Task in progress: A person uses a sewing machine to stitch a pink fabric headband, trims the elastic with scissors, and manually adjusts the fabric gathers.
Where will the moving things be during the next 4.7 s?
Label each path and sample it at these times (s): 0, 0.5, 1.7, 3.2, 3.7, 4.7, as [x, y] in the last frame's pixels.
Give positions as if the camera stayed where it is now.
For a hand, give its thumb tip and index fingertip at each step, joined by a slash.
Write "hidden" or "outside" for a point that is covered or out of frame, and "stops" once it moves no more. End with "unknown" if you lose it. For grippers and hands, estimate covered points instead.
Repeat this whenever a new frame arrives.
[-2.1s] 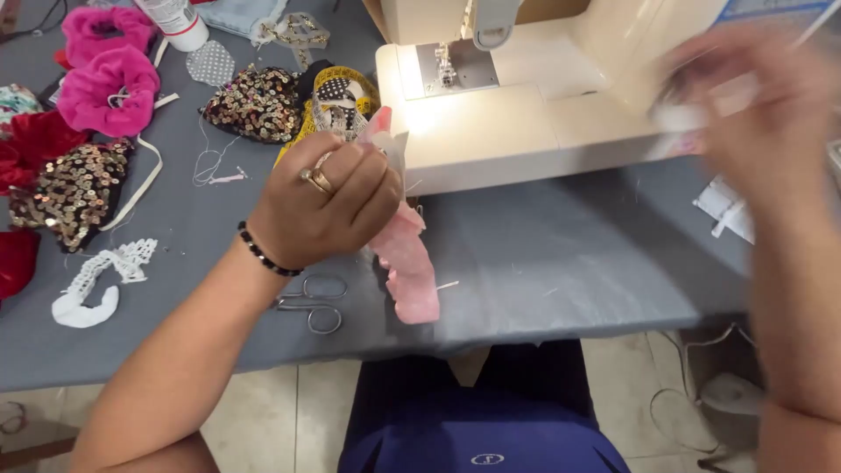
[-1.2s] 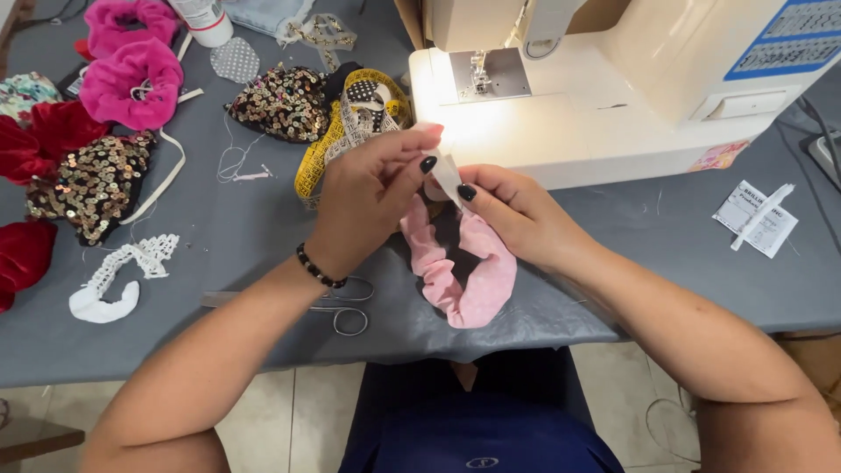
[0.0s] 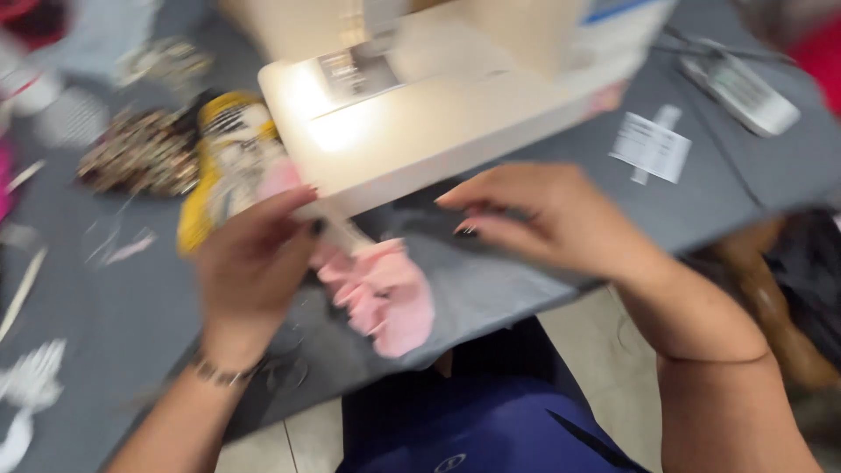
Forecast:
pink fabric headband with white elastic: [368, 276] [382, 275] [343, 269] [335, 273] [338, 275] [352, 297]
metal scissors: [263, 368] hidden [244, 361] [423, 252] [395, 261] [371, 128]
left hand: [312, 229]/[307, 196] [327, 233]/[339, 194] [290, 212]/[296, 183] [284, 211]/[268, 173] [304, 217]/[280, 163] [323, 252]/[312, 178]
right hand: [466, 221]/[444, 199] [722, 62]/[715, 64] [302, 365]/[263, 372] [450, 305]/[463, 312] [409, 328]/[415, 327] [347, 214]/[358, 225]

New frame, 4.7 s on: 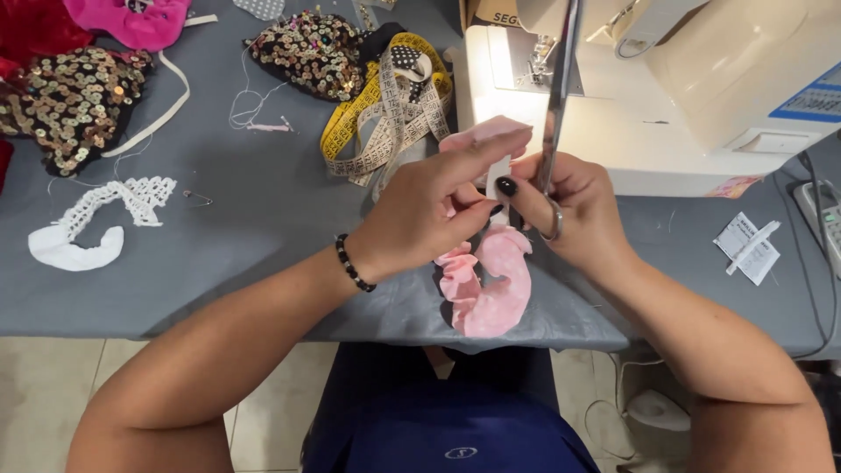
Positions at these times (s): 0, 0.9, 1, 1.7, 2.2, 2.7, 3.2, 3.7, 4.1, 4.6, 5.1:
pink fabric headband with white elastic: [486, 256] [487, 262] [486, 264] [485, 259] [486, 260] [482, 258] [487, 246] [518, 256] [509, 269] [564, 240] [557, 239]
metal scissors: [555, 118] [566, 134] [578, 125] [603, 123] [599, 125] [597, 121] [554, 130] [572, 143] [536, 173] [642, 133] [606, 134]
left hand: [483, 205]/[523, 135] [496, 210]/[493, 127] [500, 209]/[497, 133] [490, 206]/[475, 199] [494, 201]/[508, 188] [485, 191]/[517, 184] [475, 181]/[510, 158] [509, 190]/[520, 186] [500, 195]/[507, 189] [510, 207]/[506, 222] [502, 215]/[536, 220]
right hand: [510, 182]/[516, 195] [508, 189]/[501, 190] [515, 183]/[518, 181] [530, 172]/[535, 180] [529, 174]/[533, 177] [532, 169]/[528, 171] [504, 198]/[512, 207] [549, 208]/[537, 214] [508, 239]/[530, 190] [603, 193]/[616, 205] [583, 193]/[602, 199]

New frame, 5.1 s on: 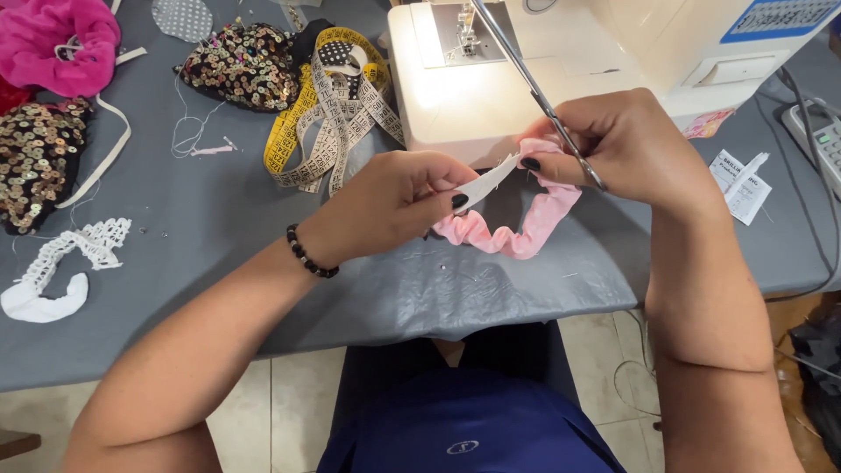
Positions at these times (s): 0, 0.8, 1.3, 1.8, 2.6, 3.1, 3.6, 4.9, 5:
pink fabric headband with white elastic: [506, 217] [485, 242] [494, 240] [495, 223] [489, 238] [483, 245] [477, 250] [522, 227] [503, 236]
metal scissors: [540, 99] [499, 147] [517, 140] [544, 154] [621, 201] [550, 217] [558, 220] [753, 184] [767, 181]
left hand: [443, 202]/[479, 202] [460, 208]/[480, 206] [457, 213]/[457, 227] [496, 192]/[498, 198] [493, 186]/[511, 182] [495, 193]/[497, 206] [497, 194]/[495, 217] [468, 189]/[511, 175] [469, 192]/[505, 180]
right hand: [528, 164]/[550, 168] [509, 201]/[517, 215] [512, 193]/[523, 191] [517, 232]/[529, 177] [591, 304]/[608, 247] [546, 297]/[573, 266] [549, 297]/[585, 271] [749, 178]/[755, 157] [621, 229]/[616, 172]

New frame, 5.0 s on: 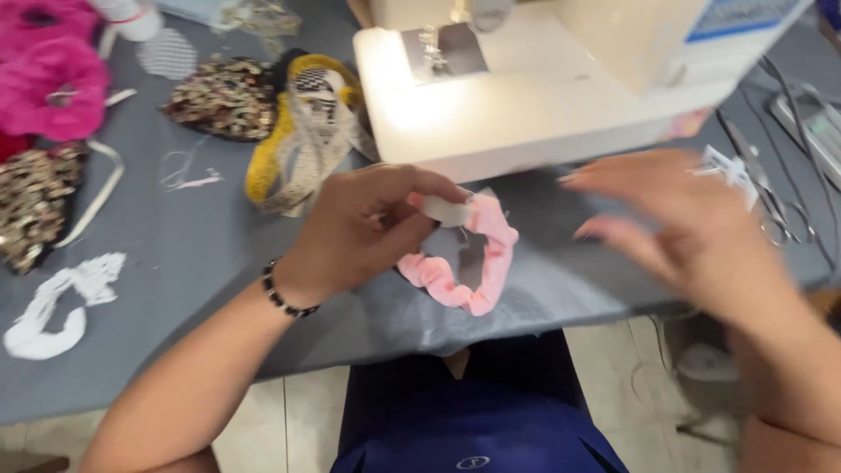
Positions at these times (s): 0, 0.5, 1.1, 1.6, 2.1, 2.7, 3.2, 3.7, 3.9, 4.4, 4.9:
pink fabric headband with white elastic: [460, 256] [447, 220] [441, 203] [448, 206] [447, 213] [432, 223] [448, 224] [435, 213] [436, 210] [448, 213] [441, 211]
left hand: [426, 214]/[457, 202] [397, 205]/[394, 215] [381, 200]/[381, 214] [416, 218]/[402, 233] [408, 222]/[386, 240] [426, 243]/[427, 232] [412, 227]/[415, 246] [407, 255]/[422, 194] [396, 236]/[414, 189] [437, 237]/[430, 214] [395, 218]/[400, 223]
right hand: [587, 239]/[576, 183] [475, 193]/[467, 189] [474, 175]/[494, 183] [494, 190]/[504, 215] [455, 227]/[470, 181] [449, 225]/[444, 211] [454, 234]/[445, 213] [473, 207]/[465, 178] [479, 197]/[474, 173] [456, 226]/[448, 195] [479, 201]/[475, 193]

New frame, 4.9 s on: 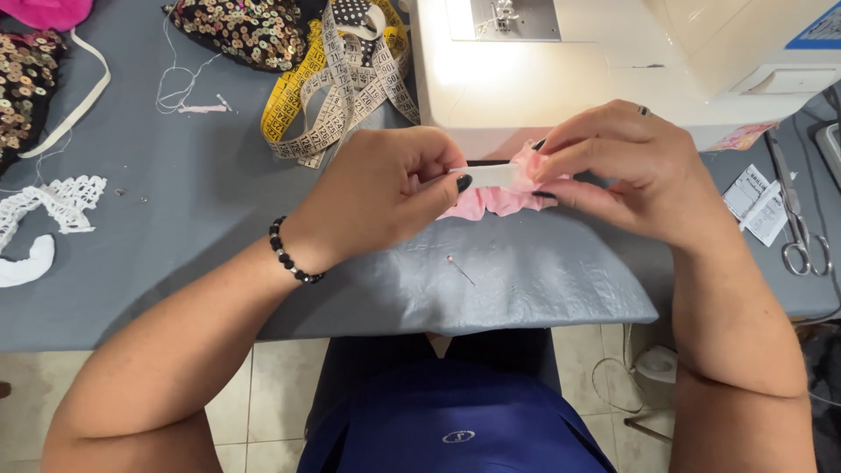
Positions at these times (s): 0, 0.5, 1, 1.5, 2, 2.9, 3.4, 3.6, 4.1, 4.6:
pink fabric headband with white elastic: [497, 188] [503, 190] [512, 197] [515, 198] [523, 198] [367, 202] [511, 220] [508, 223] [507, 200] [544, 220]
left hand: [445, 187]/[449, 194] [457, 191]/[449, 200] [469, 200]/[487, 199] [464, 200]/[468, 197] [465, 205]/[474, 196] [483, 220]/[481, 209] [478, 221]/[468, 223] [480, 223]/[464, 225] [473, 202]/[480, 206] [517, 228]/[509, 227]
right hand: [540, 184]/[539, 174] [534, 200]/[527, 199] [545, 201]/[520, 177] [447, 276]/[463, 250] [456, 273]/[467, 263] [458, 256]/[428, 250] outside outside/[243, 16] [448, 132]/[438, 130] [543, 238]/[546, 202]

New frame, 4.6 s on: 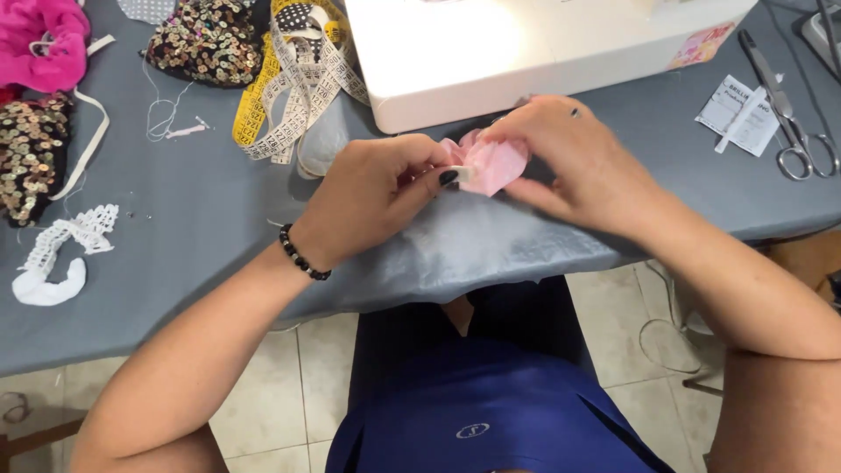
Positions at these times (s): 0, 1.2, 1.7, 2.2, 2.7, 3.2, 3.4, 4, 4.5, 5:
pink fabric headband with white elastic: [480, 163] [471, 160] [490, 172] [508, 244] [524, 211] [495, 215] [479, 224] [516, 287] [526, 213] [492, 189]
left hand: [450, 174]/[449, 177] [496, 194]/[492, 199] [475, 211]/[534, 196] [561, 165]/[580, 183] [458, 118]/[484, 131] [374, 187]/[387, 175] [362, 196]/[376, 187] [562, 131]/[586, 163] [487, 344]/[525, 274] [442, 225]/[440, 219]
right hand: [485, 182]/[479, 146] [522, 191]/[509, 189] [565, 206]/[558, 199] [560, 236]/[578, 244] [646, 198]/[638, 194] [639, 196]/[625, 192] [601, 199]/[589, 197] [567, 285]/[571, 275] [585, 236]/[558, 226] [547, 249]/[546, 202]

